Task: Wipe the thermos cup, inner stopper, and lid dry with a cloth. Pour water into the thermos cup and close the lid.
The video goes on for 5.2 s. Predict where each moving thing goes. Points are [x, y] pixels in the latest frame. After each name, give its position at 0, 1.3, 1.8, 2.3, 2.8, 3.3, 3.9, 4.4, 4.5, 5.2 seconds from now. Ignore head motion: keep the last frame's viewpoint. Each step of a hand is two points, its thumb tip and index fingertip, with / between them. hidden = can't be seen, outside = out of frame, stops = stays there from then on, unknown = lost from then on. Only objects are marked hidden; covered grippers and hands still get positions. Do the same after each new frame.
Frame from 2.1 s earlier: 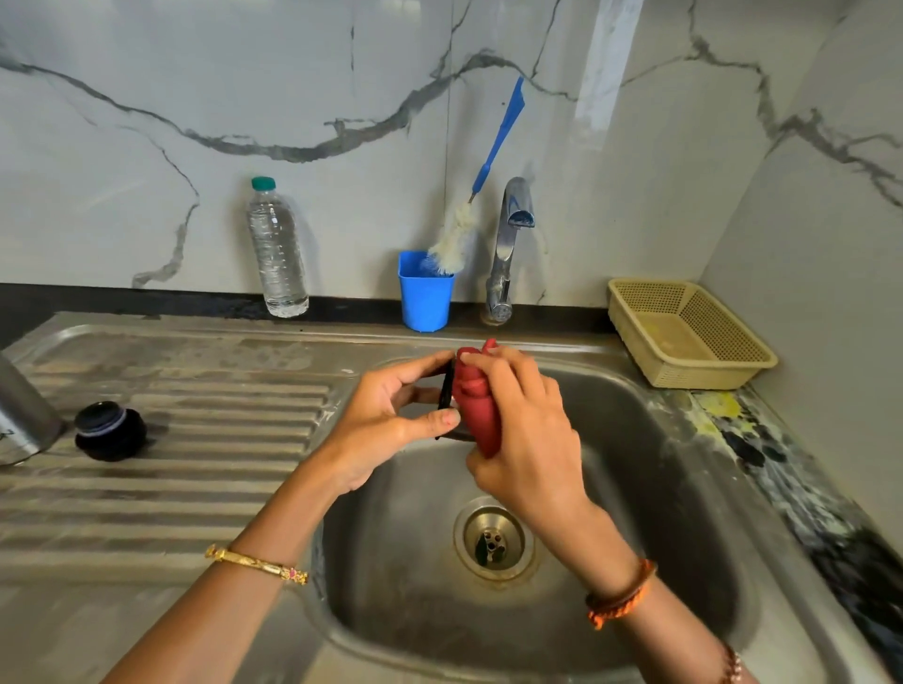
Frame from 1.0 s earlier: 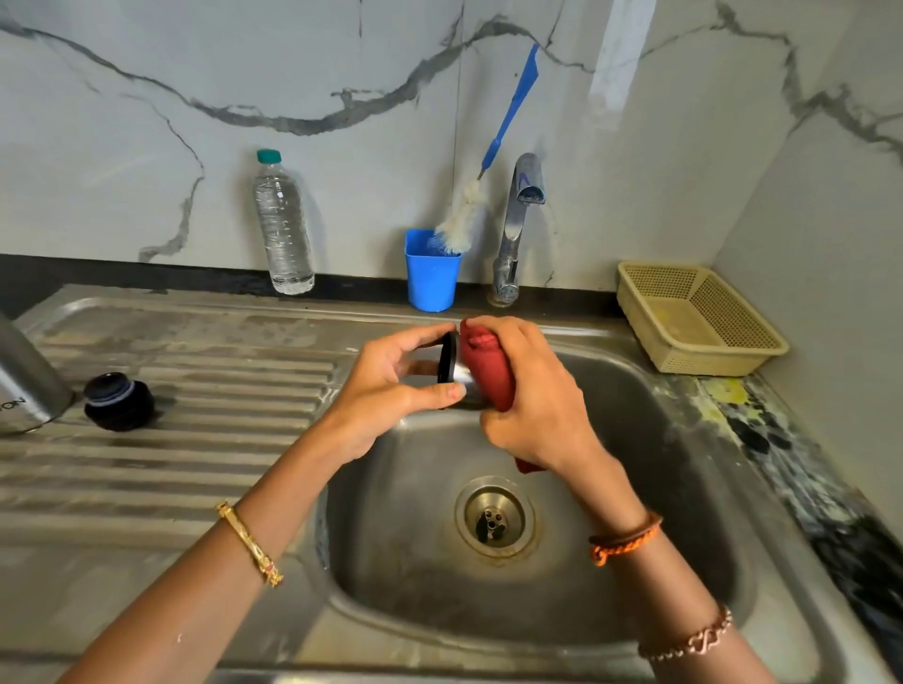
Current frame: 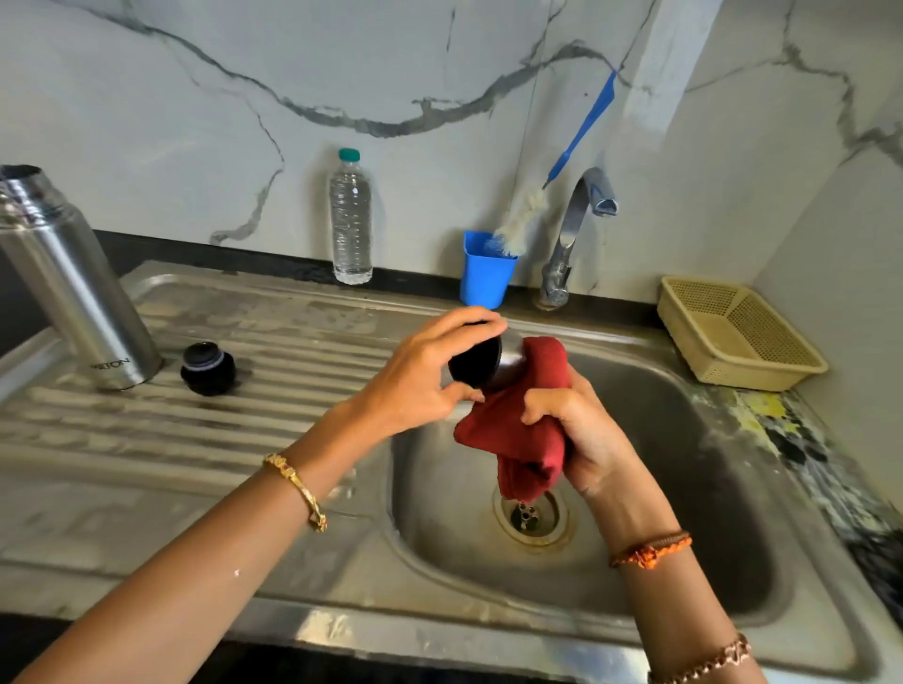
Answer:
steel thermos cup lid: [485, 360] [281, 358] [283, 359] [277, 365] [271, 371] stops
red cloth: [519, 419] [382, 421] [404, 423] [441, 430] [656, 364] [754, 298] [726, 330] stops
left hand: [487, 392]/[511, 317] [303, 378]/[289, 355] [292, 374]/[285, 331] [323, 360]/[308, 310] [544, 385]/[525, 368] [524, 333]/[536, 337] [494, 317]/[503, 315] [254, 320]/[249, 293] [189, 325]/[164, 293] [12, 256]/[55, 258]
right hand: [525, 419]/[491, 368] [389, 401]/[366, 390] [412, 408]/[395, 395] [455, 417]/[445, 411] [666, 342]/[667, 319] [773, 295]/[803, 293] [756, 300]/[792, 285] [385, 341]/[390, 307] [308, 342]/[318, 303] [57, 284]/[103, 241]

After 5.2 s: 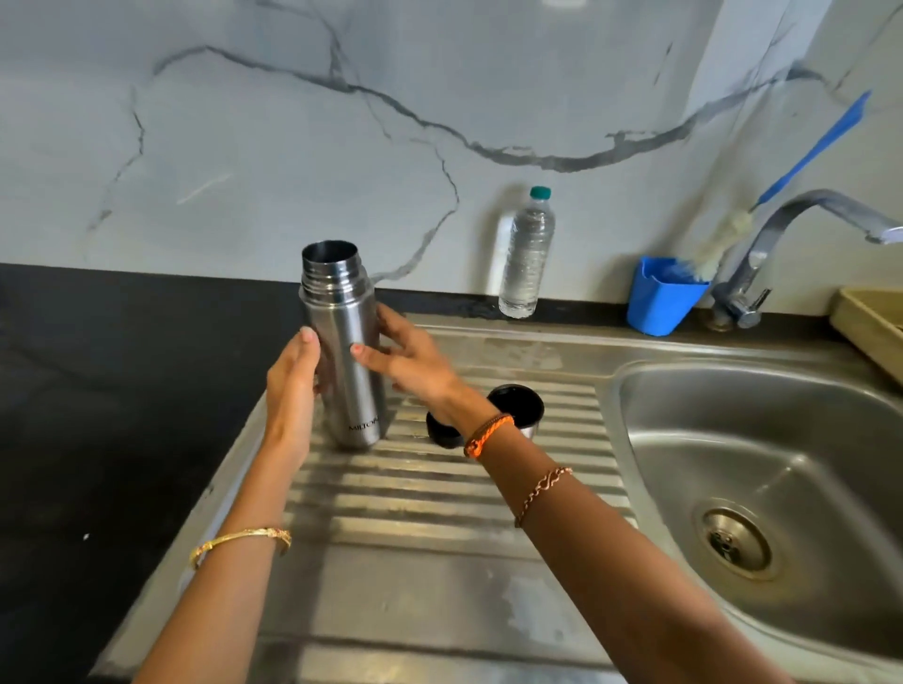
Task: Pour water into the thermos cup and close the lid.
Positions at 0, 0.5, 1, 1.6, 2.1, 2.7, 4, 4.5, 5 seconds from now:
steel thermos body: [343, 346] [417, 270] [531, 293] [522, 316] stops
clear plastic water bottle: [526, 257] [526, 257] [526, 257] [526, 257] [526, 257] [531, 240] [752, 506] [751, 493] [768, 512]
teal bottle cap: [540, 192] [540, 192] [540, 192] [540, 192] [540, 192] [540, 191] outside outside outside
left hand: [311, 328]/[334, 324] [390, 254]/[409, 246] [518, 272]/[531, 275] [504, 298]/[518, 296] [484, 297]/[501, 298] [480, 277]/[507, 281] [902, 384]/outside [899, 420]/[902, 385] outside
right hand: [353, 351]/[368, 303] [424, 287]/[439, 239] [535, 298]/[538, 262] [521, 321]/[532, 284] [559, 305]/[563, 292] [501, 261]/[532, 251] [755, 570]/[702, 471] [745, 533]/[718, 463] [776, 575]/[732, 493]

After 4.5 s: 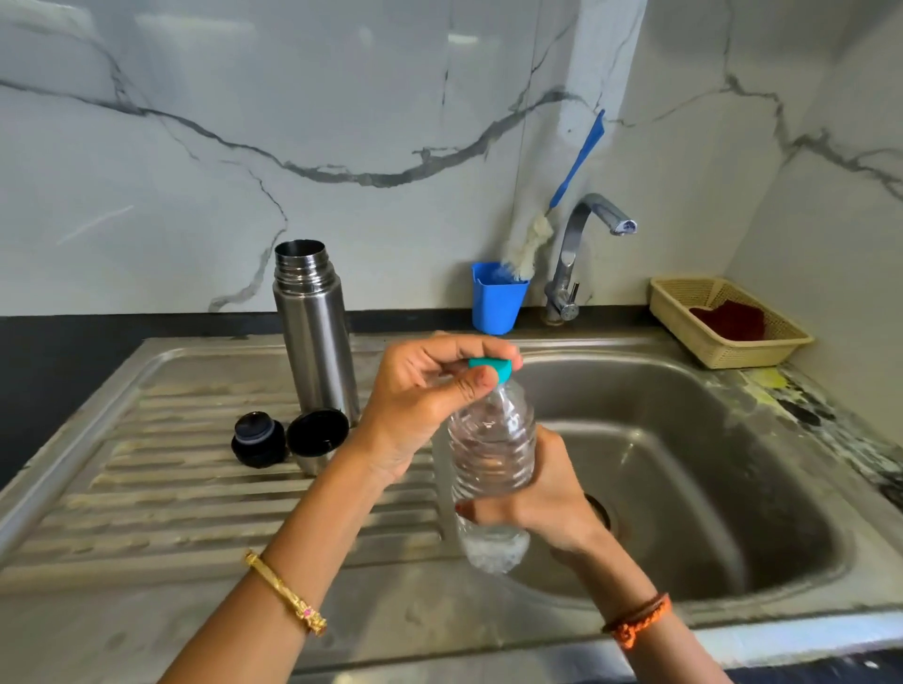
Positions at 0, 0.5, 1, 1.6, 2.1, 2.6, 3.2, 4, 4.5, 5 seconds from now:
clear plastic water bottle: [492, 470] [478, 483] [470, 451] [482, 446] [460, 466] [431, 471] [419, 443] [395, 242] [394, 242] [398, 235]
teal bottle cap: [490, 369] [470, 347] [482, 333] [384, 413] [338, 510] [312, 534] [307, 559] stops
left hand: [522, 383]/[521, 351] [513, 363]/[534, 334] [493, 331]/[505, 312] [406, 431]/[405, 388] [367, 514]/[357, 489] [325, 541]/[325, 500] [311, 497]/[301, 452] [322, 296]/[300, 274] [326, 296]/[298, 275] [332, 301]/[297, 273]
right hand: [461, 507]/[466, 445] [460, 541]/[435, 470] [447, 500]/[449, 431] [446, 474]/[475, 414] [436, 488]/[461, 430] [414, 492]/[442, 431] [409, 466]/[439, 408] [410, 289]/[416, 215] [424, 276]/[403, 209] [425, 265]/[404, 197]

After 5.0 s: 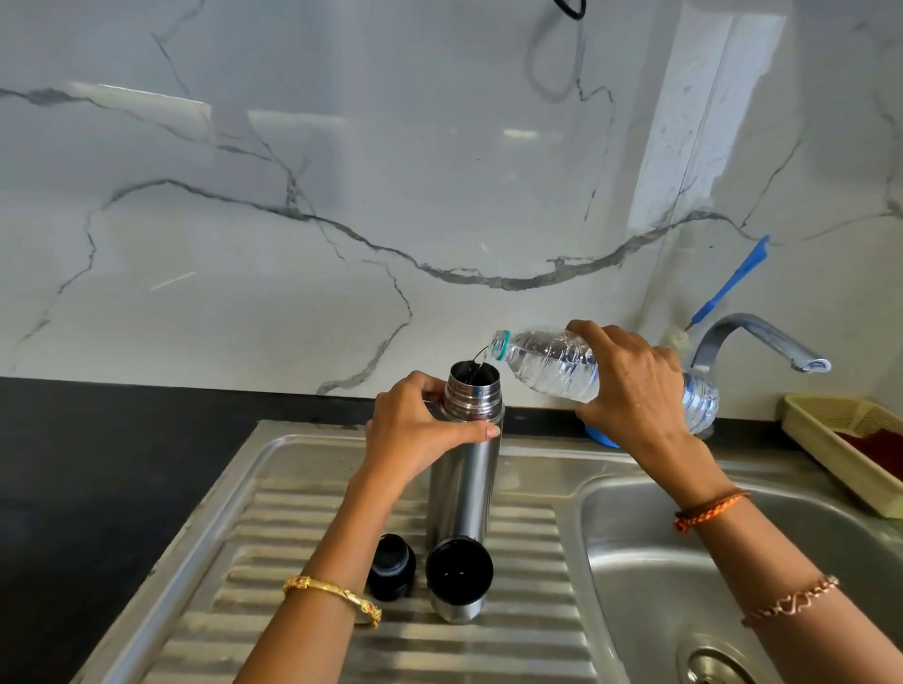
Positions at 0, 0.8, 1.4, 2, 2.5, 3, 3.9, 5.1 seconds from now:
clear plastic water bottle: [600, 377] [625, 359] [636, 348] [641, 343] [643, 340] [647, 336] [653, 325] [653, 318]
right hand: [591, 392]/[573, 320] [624, 383]/[599, 315] [632, 377]/[610, 303] [634, 376]/[608, 301] [639, 367]/[610, 295] [648, 358]/[612, 291] [662, 342]/[617, 275] [660, 333]/[615, 272]

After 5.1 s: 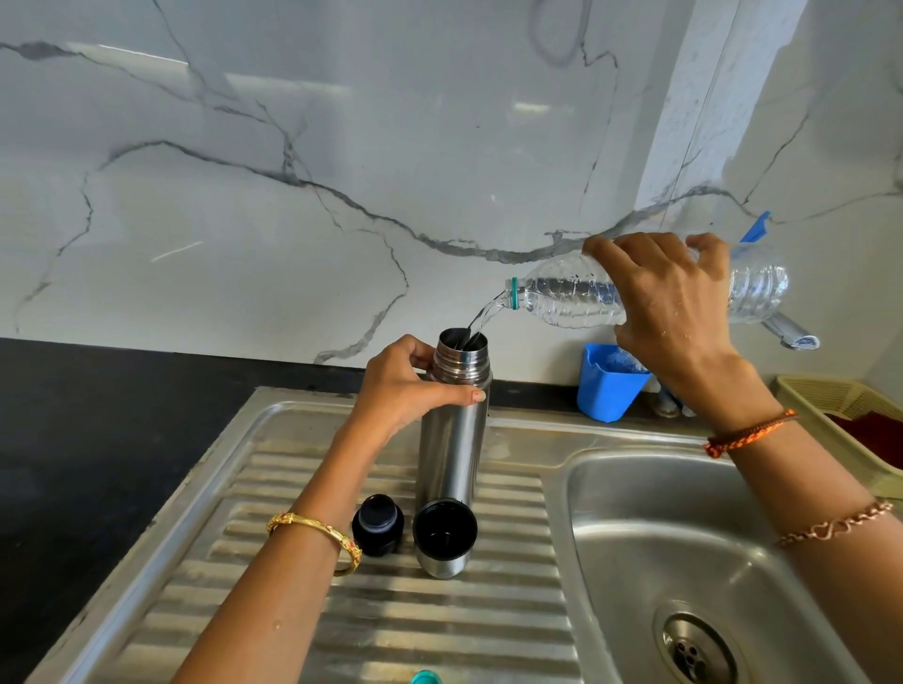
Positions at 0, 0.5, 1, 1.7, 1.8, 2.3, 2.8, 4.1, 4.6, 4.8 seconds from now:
clear plastic water bottle: [643, 289] [644, 286] [635, 273] [598, 238] [586, 240] [545, 235] [565, 250] [602, 571] [679, 576] [696, 574]
teal bottle cap: [425, 678] [425, 678] [425, 678] [425, 678] [425, 678] [425, 678] [425, 678] [432, 675] [673, 479] [730, 505]
left hand: [483, 394]/[445, 356] [484, 396]/[445, 358] [483, 396]/[445, 358] [482, 396]/[445, 358] [484, 396]/[445, 358] [482, 396]/[443, 359] [481, 394]/[443, 357] [445, 640]/[438, 614] [661, 457]/[627, 438] [685, 483]/[677, 466]
right hand: [650, 305]/[607, 242] [652, 304]/[604, 244] [650, 284]/[588, 242] [597, 248]/[535, 241] [576, 243]/[525, 242] [528, 241]/[489, 247] [558, 249]/[496, 237] [537, 580]/[588, 515] [617, 606]/[649, 519] [632, 606]/[665, 512]

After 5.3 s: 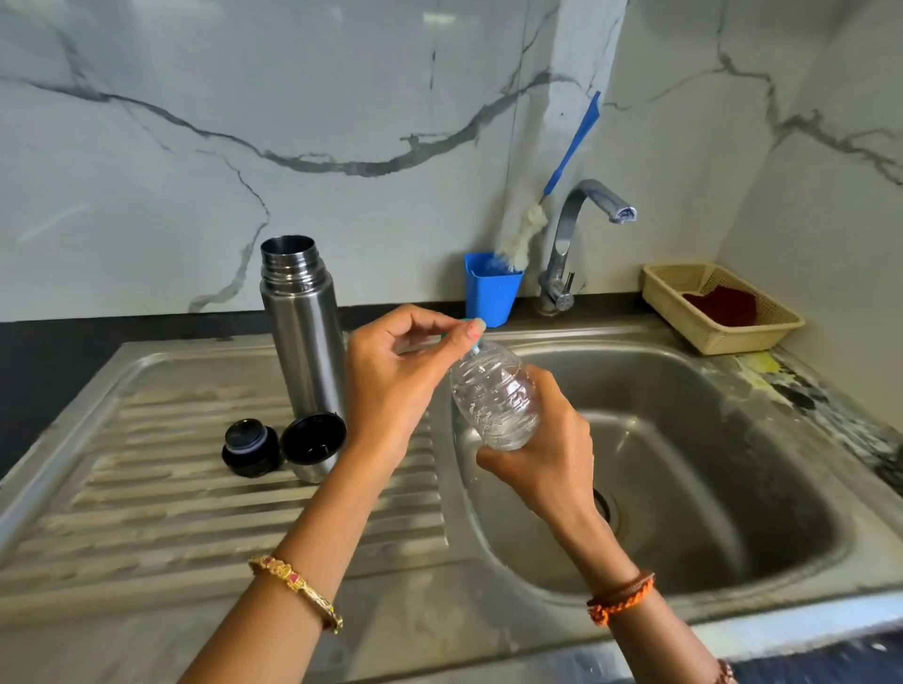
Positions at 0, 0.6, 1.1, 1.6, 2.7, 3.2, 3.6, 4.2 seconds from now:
clear plastic water bottle: [502, 413] [533, 383] [522, 426] [535, 352] [396, 247] [384, 251] stops
teal bottle cap: [474, 340] [470, 294] [467, 310] [466, 279] [386, 199] stops
left hand: [482, 326]/[466, 324] [478, 309]/[464, 287] [481, 308]/[472, 292] [470, 292]/[469, 269] [379, 240]/[367, 202] [423, 243]/[427, 232] [245, 368]/[253, 355] [193, 455]/[230, 429]
right hand: [476, 450]/[501, 373] [509, 416]/[542, 341] [516, 475]/[472, 421] [512, 376]/[524, 308] [381, 271]/[393, 240] [461, 266]/[466, 232] [338, 400]/[329, 374] [226, 502]/[266, 436]

